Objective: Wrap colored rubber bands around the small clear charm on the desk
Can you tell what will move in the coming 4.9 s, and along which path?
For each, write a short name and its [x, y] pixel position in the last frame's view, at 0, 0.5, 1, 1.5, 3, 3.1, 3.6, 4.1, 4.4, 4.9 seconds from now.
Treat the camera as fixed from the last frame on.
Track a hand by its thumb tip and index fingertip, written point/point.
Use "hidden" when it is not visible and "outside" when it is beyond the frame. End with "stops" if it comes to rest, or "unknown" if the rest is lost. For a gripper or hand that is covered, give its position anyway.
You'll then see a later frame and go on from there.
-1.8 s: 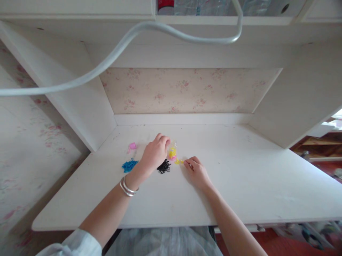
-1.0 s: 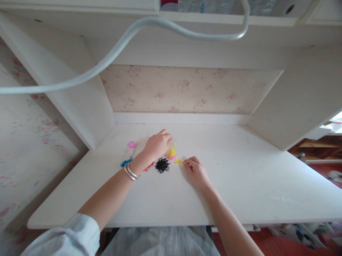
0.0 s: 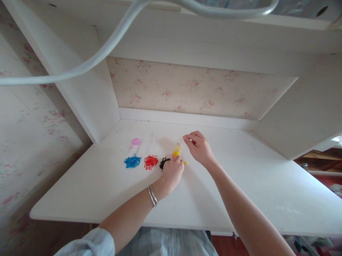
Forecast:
left hand: [178, 164]/[180, 164] [178, 164]/[180, 163] [184, 163]/[183, 163] [185, 158]/[186, 161] [177, 147]/[177, 149] [178, 153]/[179, 155] [181, 167]/[180, 167] [179, 167]/[180, 165] [178, 167]/[181, 166] [181, 165]/[181, 165]
right hand: [186, 137]/[183, 139] [184, 139]/[182, 139] [194, 161]/[191, 162] [187, 168]/[184, 164] [189, 163]/[185, 164] [190, 162]/[186, 164] [193, 155]/[190, 157] [184, 139]/[182, 140] [181, 141]/[178, 141] [191, 157]/[189, 157]

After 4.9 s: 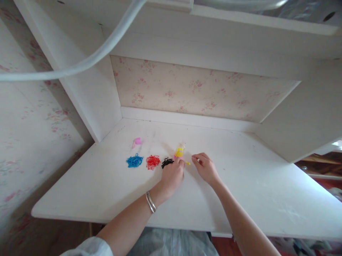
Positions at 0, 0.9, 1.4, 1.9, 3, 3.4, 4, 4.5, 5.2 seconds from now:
yellow rubber band: hidden hidden hidden hidden [191, 165] [189, 165] [191, 162] [192, 143] [182, 140]
left hand: [184, 166]/[183, 165] [183, 140]/[183, 140] [183, 141]/[183, 143] [186, 164]/[185, 165] [191, 166]/[190, 170] [189, 165]/[189, 171] [185, 163]/[186, 168] [185, 164]/[187, 170] [184, 165]/[186, 167]
right hand: [194, 157]/[192, 157] [193, 165]/[190, 165] [193, 165]/[189, 165] [195, 164]/[191, 163] [192, 166]/[188, 166] [192, 166]/[187, 166] [195, 164]/[191, 165] [197, 145]/[193, 145] [186, 141]/[183, 141]

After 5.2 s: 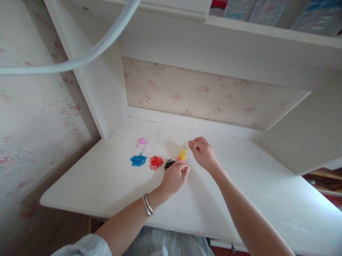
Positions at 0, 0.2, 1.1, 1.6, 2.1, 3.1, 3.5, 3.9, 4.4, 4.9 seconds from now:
yellow rubber band: [189, 169] [189, 168] [188, 144] hidden hidden hidden hidden hidden hidden hidden
yellow rubber band: hidden hidden [185, 169] [187, 168] [194, 145] hidden hidden hidden hidden hidden
blue rubber band: hidden hidden hidden hidden hidden hidden hidden hidden [176, 145] [189, 145]
left hand: [188, 167]/[189, 170] [187, 166]/[189, 170] [186, 143]/[187, 143] [182, 142]/[185, 142] [151, 164]/[152, 163] [130, 167]/[130, 164] [133, 165]/[133, 164] [135, 159]/[133, 160] [173, 144]/[174, 145] [186, 143]/[187, 144]
right hand: [190, 144]/[188, 144] [194, 144]/[191, 144] [192, 170]/[188, 170] [193, 168]/[189, 169] [200, 148]/[195, 146] [198, 153]/[195, 152] [197, 167]/[194, 167] stops

